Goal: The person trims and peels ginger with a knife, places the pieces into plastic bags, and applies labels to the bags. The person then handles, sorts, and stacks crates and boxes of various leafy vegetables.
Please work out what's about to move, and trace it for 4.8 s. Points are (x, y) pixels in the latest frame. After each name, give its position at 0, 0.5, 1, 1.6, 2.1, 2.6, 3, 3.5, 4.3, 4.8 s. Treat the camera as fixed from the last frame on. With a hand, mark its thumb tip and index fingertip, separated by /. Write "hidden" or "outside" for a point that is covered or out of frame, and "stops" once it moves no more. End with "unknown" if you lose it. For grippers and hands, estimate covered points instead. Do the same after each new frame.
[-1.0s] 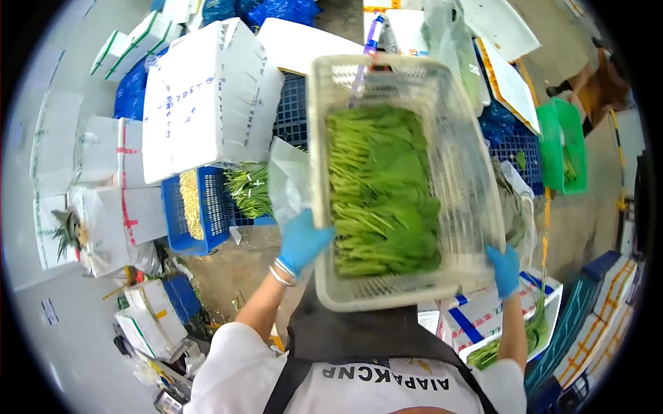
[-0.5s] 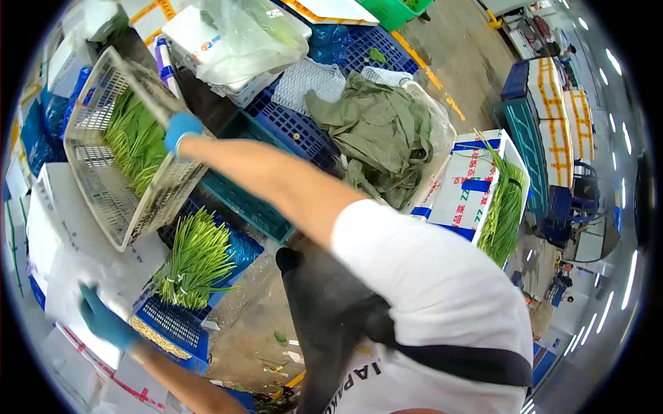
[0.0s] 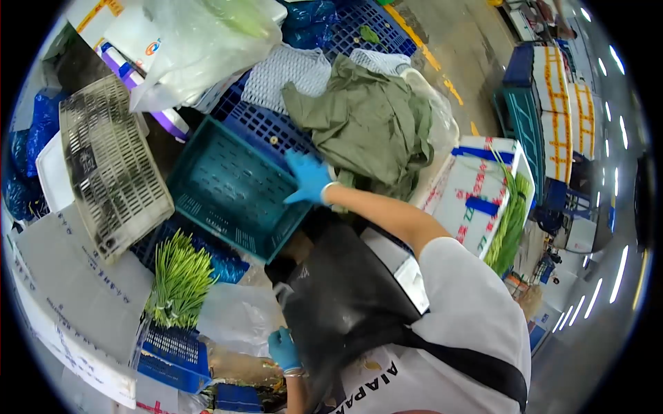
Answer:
empty clear plastic bag: (240, 319) (233, 147) (177, 69) (196, 64) (178, 55) (236, 159) (296, 269) (313, 304) (301, 303) (316, 327)
olive green cloth: (368, 124) (363, 121) (378, 175) (367, 164) stops
large white foam net: (285, 78) (285, 78) (285, 78) (285, 78) (328, 73) (420, 156) stops
small white foam net: (380, 62) (380, 62) (380, 62) (365, 63) (377, 64) hidden hidden hidden hidden hidden
white foam lid with orange tape: outside outside outside outside outside outside outside outside outside (55, 65)
left hand: (282, 329)/(287, 334) (223, 120)/(210, 114) (223, 50)/(209, 45) (223, 64)/(222, 42) (234, 43)/(212, 41) (302, 203)/(277, 188) (304, 274)/(286, 274) (323, 318)/(313, 323) (309, 305)/(301, 305) (316, 343)/(317, 340)
right hand: (289, 199)/(288, 151) (363, 123)/(364, 118) (393, 202)/(395, 199) (326, 80)/(344, 69) (360, 99)/(363, 82) (411, 194)/(411, 193) (381, 56)/(384, 69) outside/(295, 1) (365, 42)/(320, 34) (282, 298)/(280, 290)

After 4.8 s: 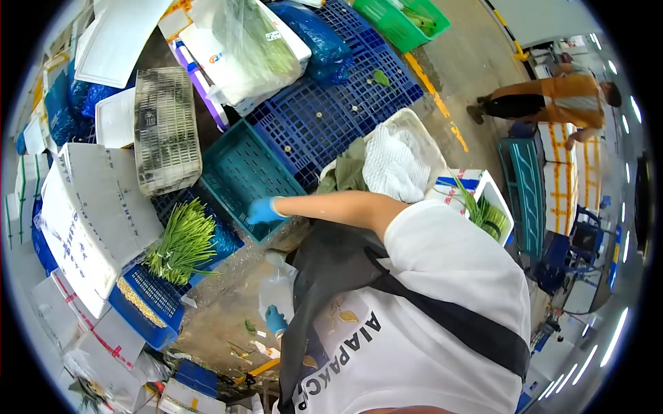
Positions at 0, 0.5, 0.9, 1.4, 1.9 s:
empty clear plastic bag: (277, 293) (264, 302) (253, 287) (254, 242) hidden
olive green cloth: (347, 171) (344, 187) (355, 194) stops
taped foam box of chives: (471, 205) (471, 205) (454, 230) (458, 232) (451, 240)
left hand: (272, 305)/(274, 306) (250, 317)/(254, 317) (238, 293)/(241, 294) (245, 248)/(243, 249) (284, 179)/(284, 177)
right hand: (250, 226)/(252, 225) (336, 238)/(336, 241) (447, 233)/(471, 232) (451, 232)/(473, 232) (453, 231)/(475, 230)

